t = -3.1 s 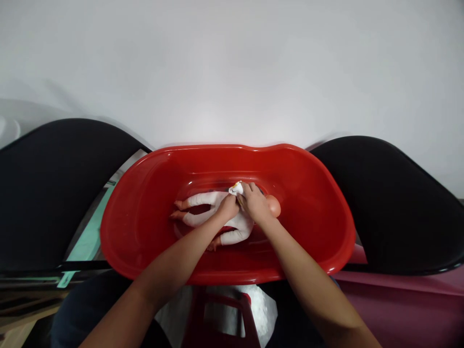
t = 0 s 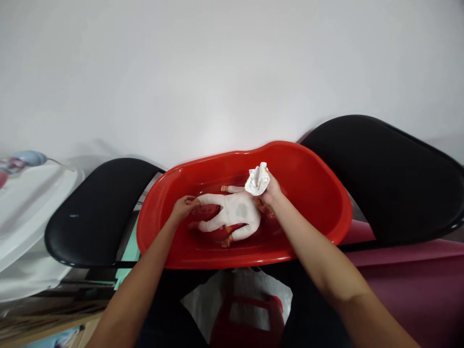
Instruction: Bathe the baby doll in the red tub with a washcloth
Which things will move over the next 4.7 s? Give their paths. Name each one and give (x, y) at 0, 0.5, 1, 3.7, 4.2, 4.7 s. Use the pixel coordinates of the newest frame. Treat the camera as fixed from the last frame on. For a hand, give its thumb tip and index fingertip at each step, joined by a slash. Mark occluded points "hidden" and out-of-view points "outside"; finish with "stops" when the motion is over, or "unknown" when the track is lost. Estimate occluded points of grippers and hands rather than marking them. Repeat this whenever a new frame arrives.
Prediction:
white washcloth with yellow print: hidden hidden (230, 192) (234, 193) (243, 191) (232, 187)
left hand: (203, 202)/(197, 200) (235, 193)/(233, 187) (236, 199)/(238, 190) (239, 202)/(239, 195) (237, 201)/(235, 191) (233, 197)/(233, 189)

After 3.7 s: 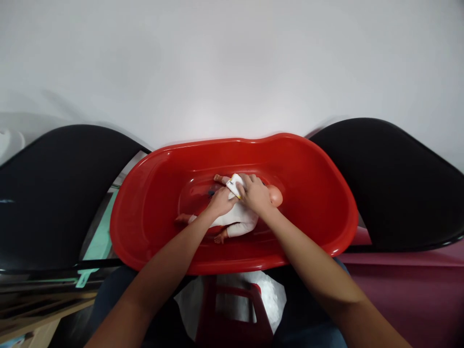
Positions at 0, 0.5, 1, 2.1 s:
white washcloth with yellow print: (236, 186) (246, 184) (234, 179) (253, 171)
left hand: (237, 196)/(238, 188) (236, 194)/(234, 183) stops
right hand: (238, 183)/(239, 175) (244, 175)/(242, 182) (235, 185)/(238, 170) (256, 168)/(249, 163)

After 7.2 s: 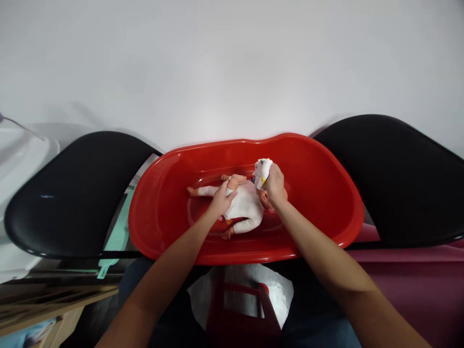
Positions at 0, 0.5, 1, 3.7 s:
white washcloth with yellow print: (262, 173) (239, 188) (245, 194) (251, 195)
left hand: (237, 190)/(235, 179) (241, 198)/(242, 186) (239, 201)/(243, 189) (234, 195)/(236, 185)
right hand: (268, 162)/(258, 163) (238, 182)/(234, 178) (243, 180)/(242, 187) (245, 180)/(244, 187)

